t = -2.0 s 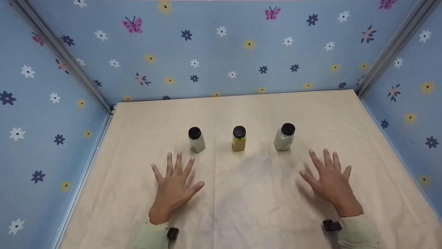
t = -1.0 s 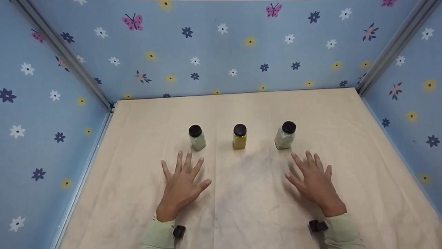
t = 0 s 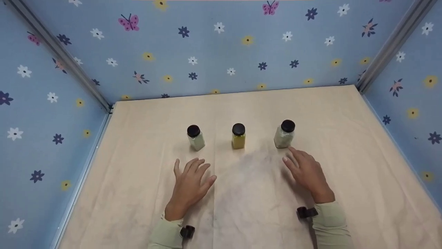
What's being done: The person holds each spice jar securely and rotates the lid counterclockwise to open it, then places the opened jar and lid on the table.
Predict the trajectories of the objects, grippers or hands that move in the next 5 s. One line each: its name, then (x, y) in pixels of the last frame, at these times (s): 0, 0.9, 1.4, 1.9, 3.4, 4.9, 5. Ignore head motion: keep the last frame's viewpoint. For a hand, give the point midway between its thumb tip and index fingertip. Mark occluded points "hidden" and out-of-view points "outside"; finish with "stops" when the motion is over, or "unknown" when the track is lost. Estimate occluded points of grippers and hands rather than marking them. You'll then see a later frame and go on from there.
left hand: (207, 168) (227, 174) (238, 176) (242, 173) (254, 148) (274, 122) (276, 122)
right hand: (281, 149) (286, 139) (287, 136) (287, 132) stops

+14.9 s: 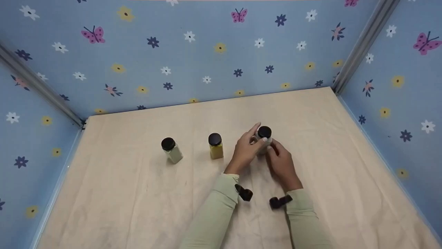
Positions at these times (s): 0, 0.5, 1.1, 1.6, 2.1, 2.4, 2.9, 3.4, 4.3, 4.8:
black jar lid: (264, 132) (264, 132) (264, 131) (264, 131) (264, 129) (263, 130) (255, 131) (249, 139) (248, 151) (248, 158)
left hand: (258, 127) (259, 128) (258, 128) (259, 127) (258, 125) (257, 125) (250, 128) (245, 134) (244, 147) (243, 153)

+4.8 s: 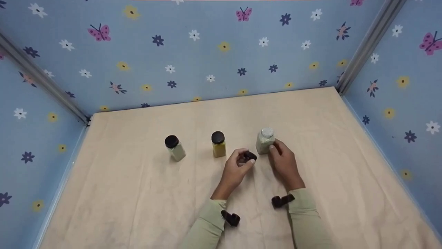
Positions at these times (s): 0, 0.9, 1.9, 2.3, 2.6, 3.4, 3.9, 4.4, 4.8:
black jar lid: (251, 156) (251, 164) (253, 168) (255, 172) (257, 173) (262, 175) stops
left hand: (246, 151) (249, 159) (250, 165) (252, 167) (254, 169) (259, 171) stops

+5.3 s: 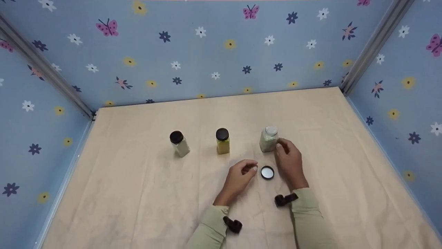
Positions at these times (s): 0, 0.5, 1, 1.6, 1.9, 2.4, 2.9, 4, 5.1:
left hand: (252, 162) (241, 163) (235, 161) (233, 159) (230, 158) (229, 159) (229, 159) (228, 159) (225, 156)
right hand: (272, 138) (274, 143) (272, 148) (255, 154) (246, 154) (239, 151) (233, 147) (230, 144) (226, 138)

